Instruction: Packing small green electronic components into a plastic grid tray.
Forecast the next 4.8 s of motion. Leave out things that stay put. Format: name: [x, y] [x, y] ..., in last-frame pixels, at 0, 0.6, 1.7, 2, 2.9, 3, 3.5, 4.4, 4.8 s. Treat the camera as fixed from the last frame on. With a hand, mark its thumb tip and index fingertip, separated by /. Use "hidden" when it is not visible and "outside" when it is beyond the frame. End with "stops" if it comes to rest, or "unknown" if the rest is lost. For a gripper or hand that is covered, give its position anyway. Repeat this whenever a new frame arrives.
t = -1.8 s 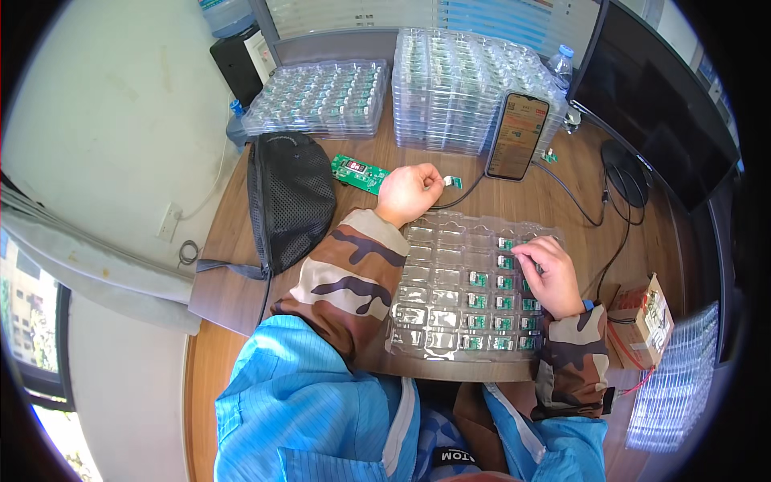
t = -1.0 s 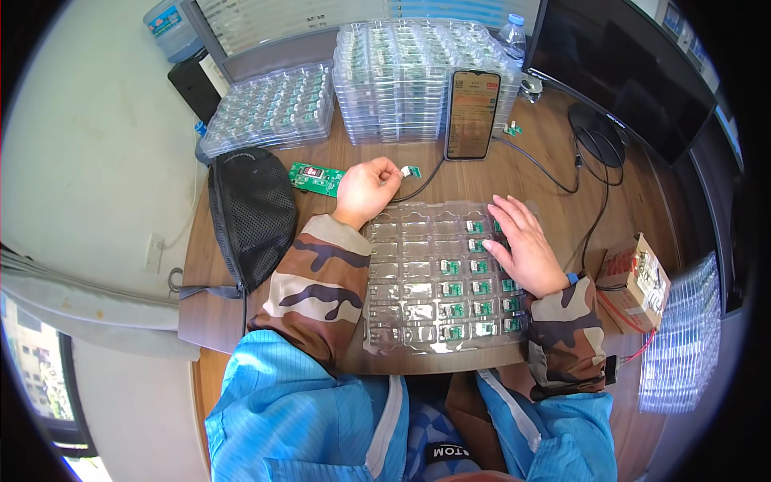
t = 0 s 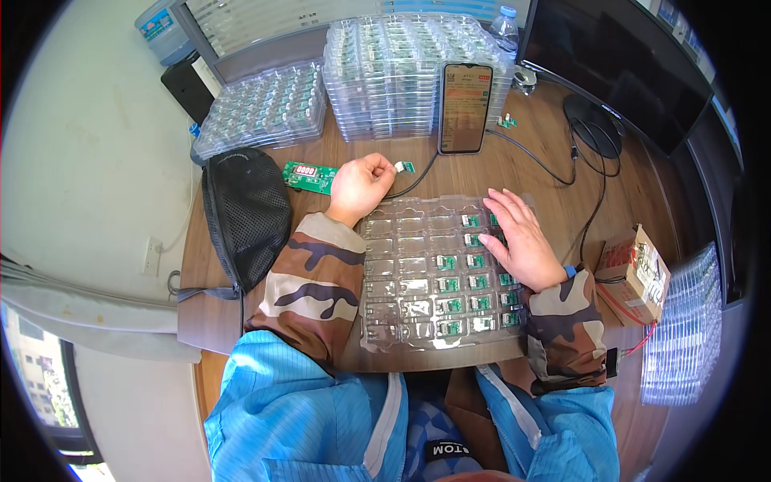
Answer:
small green circuit board: [407, 166] [381, 162] [393, 165] [391, 167] [393, 167] [393, 166] [395, 165] [399, 162] [411, 161]
white test cable connector: [399, 166] [378, 163] [386, 167] [385, 167] [386, 167] [387, 166] [388, 166] [390, 164] [404, 162]
left hand: [392, 171]/[387, 172] [370, 164]/[367, 170] [382, 170]/[379, 172] [380, 170]/[375, 172] [381, 170]/[377, 172] [381, 169]/[377, 172] [384, 168]/[380, 172] [386, 167]/[382, 170] [399, 165]/[395, 166]
right hand: [486, 239]/[491, 203] [461, 235]/[470, 198] [476, 237]/[485, 201] unknown

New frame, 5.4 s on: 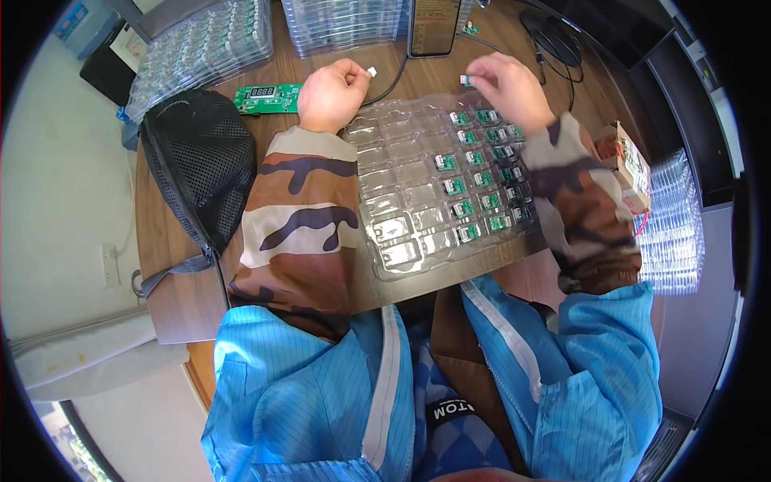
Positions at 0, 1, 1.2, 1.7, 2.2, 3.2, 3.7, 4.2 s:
small green circuit board: [446, 161] [442, 163] [415, 87] [377, 68] stops
right hand: [469, 87]/[469, 86] [452, 158]/[454, 147] [419, 94]/[419, 91] [386, 69]/[382, 65] [383, 71]/[379, 64] [600, 239]/[600, 240] [602, 243]/[602, 239] [602, 249]/[604, 237]

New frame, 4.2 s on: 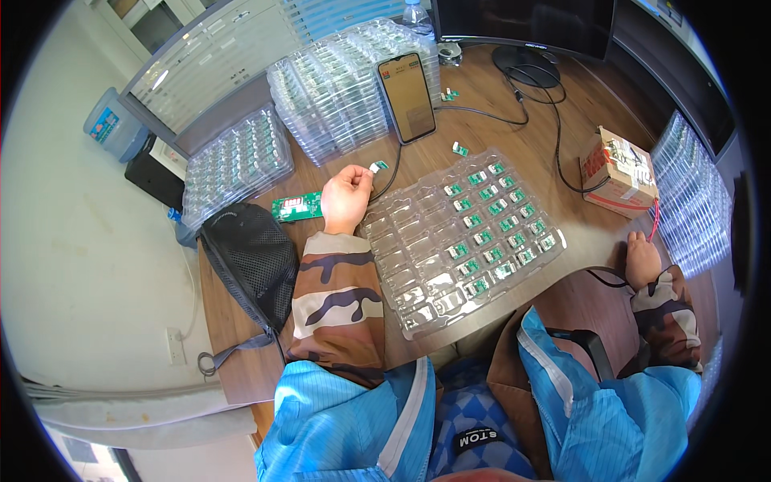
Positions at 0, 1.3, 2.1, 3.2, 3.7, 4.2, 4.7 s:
small green circuit board: [460, 149] [460, 149] [460, 149] [662, 133] [704, 156] [697, 154] hidden
small green circuit board: [381, 165] [377, 174] [374, 174] [349, 177] [339, 176] [340, 174] [360, 172]
white test cable connector: [373, 169] [370, 176] [367, 177] [343, 180] [334, 180] [336, 178] [354, 176]
left hand: [369, 174]/[369, 177] [366, 180]/[364, 184] [363, 180]/[362, 184] [339, 182]/[338, 189] [329, 180]/[327, 188] [331, 178]/[329, 186] [351, 179]/[351, 184]
right hand: [634, 256]/[633, 243] [450, 150]/[451, 123] [452, 106]/[455, 99] [663, 142]/[662, 133] [708, 162]/[705, 158] [705, 165]/[699, 158] [708, 151]/[704, 139]

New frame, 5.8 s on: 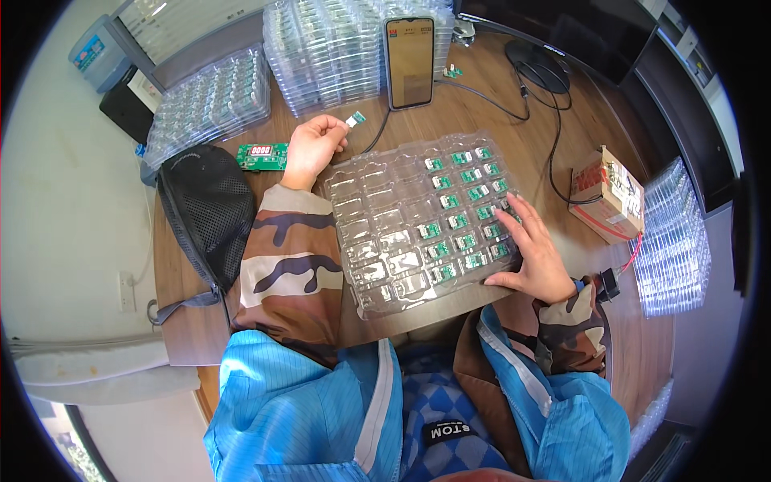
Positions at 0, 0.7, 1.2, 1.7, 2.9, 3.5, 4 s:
small green circuit board: [358, 118] [363, 128] [363, 135] [360, 138] hidden hidden [362, 135]
white test cable connector: [351, 122] [355, 131] [355, 138] [351, 139] hidden hidden [353, 138]
left hand: [344, 126]/[346, 130] [349, 133]/[345, 138] [350, 139]/[345, 143] [347, 142]/[343, 145] unknown
right hand: [490, 283]/[501, 212] [493, 280]/[503, 211] [493, 156]/[486, 133] [487, 166]/[484, 139] unknown

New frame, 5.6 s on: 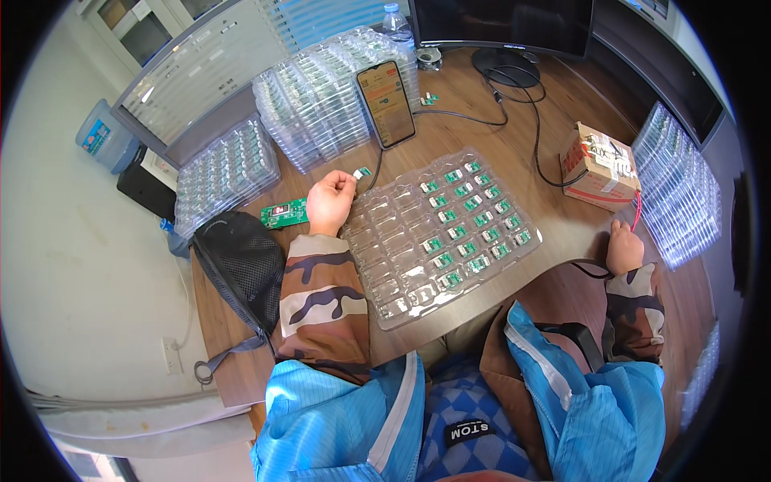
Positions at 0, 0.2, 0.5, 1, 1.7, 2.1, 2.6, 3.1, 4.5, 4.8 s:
small green circuit board: hidden [365, 172] [365, 172] [364, 172] [362, 172] [362, 172] [360, 173] [361, 175] [431, 146] [428, 147]
right hand: [617, 240]/[617, 231] [617, 239]/[616, 232] [616, 240]/[616, 231] [617, 246]/[617, 233] [617, 245]/[616, 232] [617, 245]/[616, 231] [619, 248]/[617, 234] [622, 251]/[619, 235] [434, 142]/[435, 140] [446, 223]/[445, 223]

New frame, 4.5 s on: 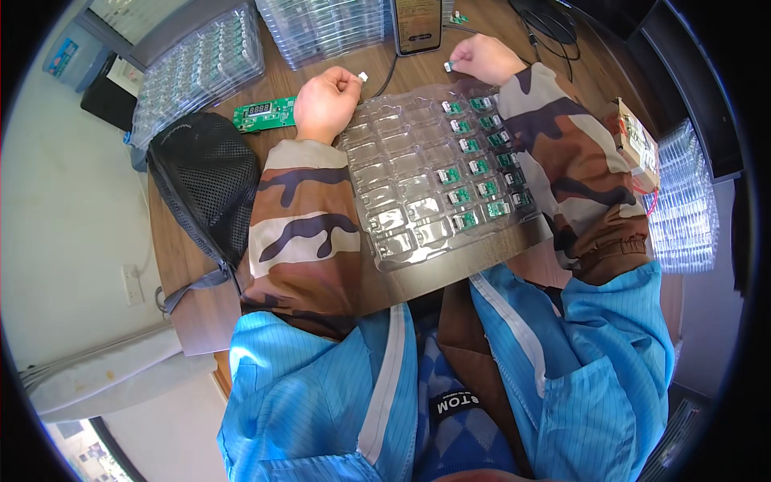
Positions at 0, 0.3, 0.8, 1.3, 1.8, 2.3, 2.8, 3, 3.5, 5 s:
small green circuit board: [449, 175] [449, 175] [450, 177] [425, 111] [375, 73] [371, 72] [369, 71] [371, 73] [364, 76] hidden
right hand: [455, 64]/[457, 62] [466, 155]/[464, 154] [462, 183]/[457, 168] [430, 110]/[435, 109] [382, 71]/[379, 69] [378, 74]/[375, 69] [374, 70]/[372, 67] [419, 77]/[420, 58] [610, 229]/[611, 216] [616, 232]/[617, 221]

